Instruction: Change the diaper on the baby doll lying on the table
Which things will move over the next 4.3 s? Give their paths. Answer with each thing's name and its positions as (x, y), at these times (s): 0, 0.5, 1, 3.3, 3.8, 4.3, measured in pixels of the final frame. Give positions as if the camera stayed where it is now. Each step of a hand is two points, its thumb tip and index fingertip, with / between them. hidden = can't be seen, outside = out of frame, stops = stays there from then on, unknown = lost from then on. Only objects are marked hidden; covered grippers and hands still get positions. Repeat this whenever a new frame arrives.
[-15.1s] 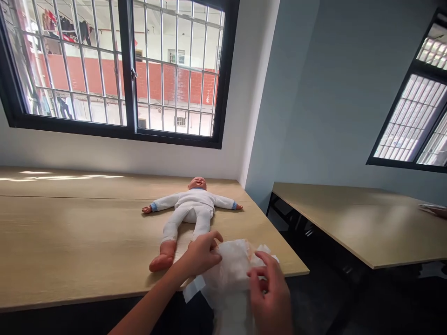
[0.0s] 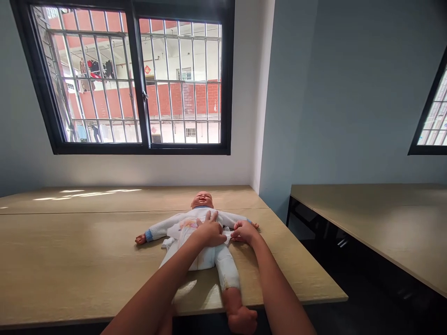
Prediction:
white disposable diaper: (195, 244) (198, 246) (196, 248) (197, 246) (198, 246) (204, 245)
right hand: (230, 237)/(236, 229) (232, 236)/(236, 229) (230, 235)/(236, 228) (214, 228)/(216, 226) stops

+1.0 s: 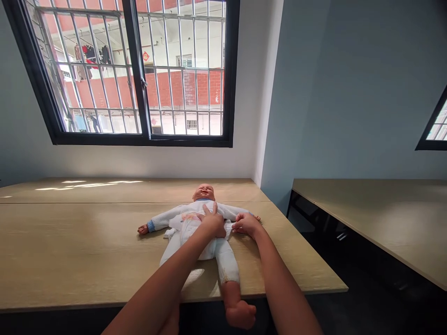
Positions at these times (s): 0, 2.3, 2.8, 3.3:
right hand: (232, 227)/(238, 220) (215, 220)/(218, 218) stops

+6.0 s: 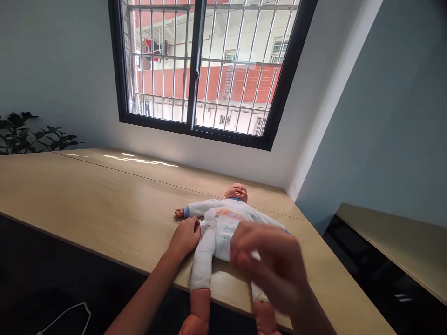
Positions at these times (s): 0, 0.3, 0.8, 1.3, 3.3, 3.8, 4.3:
white disposable diaper: (224, 235) (229, 240) (230, 241) (227, 243) (242, 231) (232, 241) (233, 243)
left hand: (198, 226)/(199, 228) (197, 226)/(198, 224) (203, 225)/(202, 223) (211, 222)/(204, 220) (222, 212)/(218, 213) (224, 219)/(221, 211) (226, 218)/(223, 214)

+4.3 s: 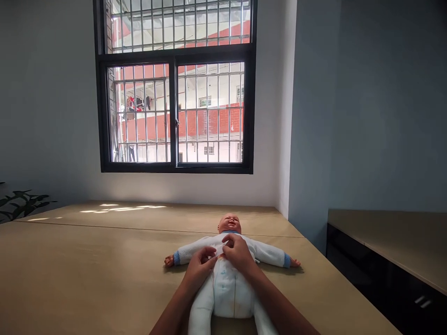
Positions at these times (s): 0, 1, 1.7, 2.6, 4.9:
left hand: (220, 257)/(217, 253) (224, 266)/(232, 258) (223, 269)/(230, 259) (221, 271)/(222, 269) (215, 262)/(217, 261)
right hand: (226, 249)/(221, 244) (247, 259)/(249, 261) (249, 260)/(249, 260) (248, 273)/(252, 267) unknown

